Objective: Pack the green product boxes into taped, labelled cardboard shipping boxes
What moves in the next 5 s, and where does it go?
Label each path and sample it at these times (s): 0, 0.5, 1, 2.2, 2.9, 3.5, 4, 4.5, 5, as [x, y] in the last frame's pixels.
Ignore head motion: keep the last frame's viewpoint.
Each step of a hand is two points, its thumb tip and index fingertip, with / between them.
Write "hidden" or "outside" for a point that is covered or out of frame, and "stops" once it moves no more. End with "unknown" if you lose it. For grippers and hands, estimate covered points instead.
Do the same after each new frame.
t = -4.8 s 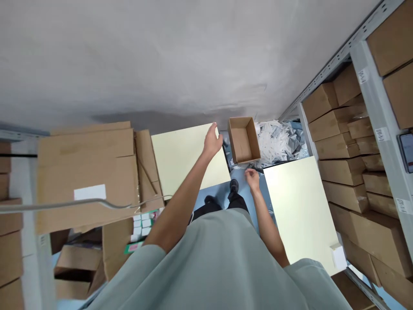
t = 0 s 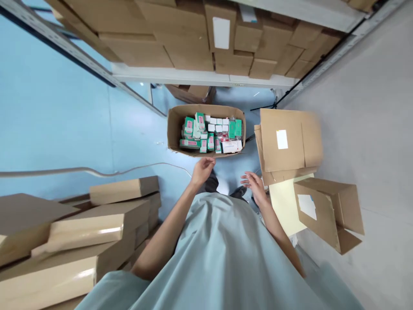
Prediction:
green and pink product box: hidden hidden [189, 117] [184, 115] outside outside outside outside outside
left hand: [217, 161]/[214, 162] [185, 139]/[183, 139] [194, 132]/[193, 133] [181, 140]/[188, 131] [260, 262]/[277, 231] outside outside outside outside
right hand: [247, 174]/[246, 173] [201, 136]/[204, 138] [192, 120]/[194, 117] [193, 120]/[218, 108] outside outside outside outside outside

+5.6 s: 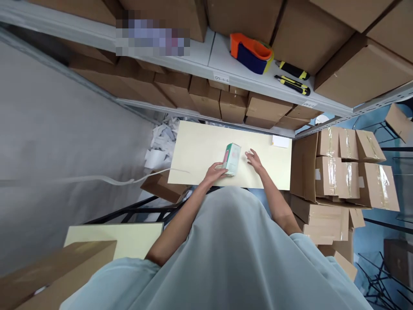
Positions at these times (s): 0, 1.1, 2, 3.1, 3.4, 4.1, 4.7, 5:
green and pink product box: [232, 159] [222, 167] [231, 161] [231, 167] [233, 170] [229, 164] [229, 166] [232, 161]
left hand: [229, 170]/[224, 164] [218, 180]/[216, 167] [229, 175]/[223, 161] [227, 179]/[222, 167] [227, 182]/[225, 169] [228, 177]/[222, 163] [226, 178]/[221, 165] [232, 180]/[224, 162]
right hand: [245, 152]/[247, 149] [225, 157]/[230, 153] [238, 152]/[242, 146] [236, 156]/[241, 147] [236, 156]/[238, 148] [234, 151]/[242, 145] [231, 155]/[236, 146] [234, 151]/[239, 146]

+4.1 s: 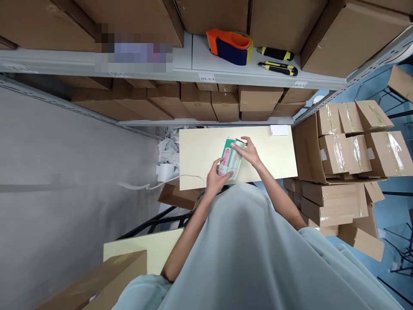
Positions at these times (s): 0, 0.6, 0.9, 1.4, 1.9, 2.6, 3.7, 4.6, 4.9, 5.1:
green and pink product box: [231, 158] [231, 160] [234, 155] [233, 160] [235, 154] [235, 157] [203, 172] [196, 150] [186, 150] [189, 149]
left hand: [232, 172]/[224, 160] [230, 172]/[223, 162] [236, 174]/[225, 157] [229, 174]/[224, 162] [241, 170]/[227, 155] [233, 167]/[236, 163] [184, 166]/[195, 163] [165, 162]/[173, 162] [149, 175]/[155, 174] [134, 208]/[137, 203]
right hand: [232, 145]/[240, 139] [230, 149]/[234, 140] [232, 146]/[237, 140] [234, 146]/[236, 139] [238, 141]/[240, 139] [247, 142]/[243, 135] [185, 185]/[177, 176] [174, 143]/[179, 130] [169, 160]/[168, 137] [168, 178]/[161, 153]

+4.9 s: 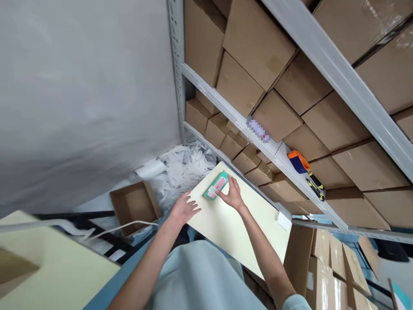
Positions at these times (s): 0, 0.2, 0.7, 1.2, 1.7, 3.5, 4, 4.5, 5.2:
folding cardboard box with white label: hidden hidden hidden hidden hidden [253, 254] [264, 222] [281, 240] [285, 233]
left hand: [192, 192]/[192, 193] [165, 218]/[168, 213] unknown
right hand: [215, 192]/[227, 175] [209, 210]/[220, 185] outside unknown

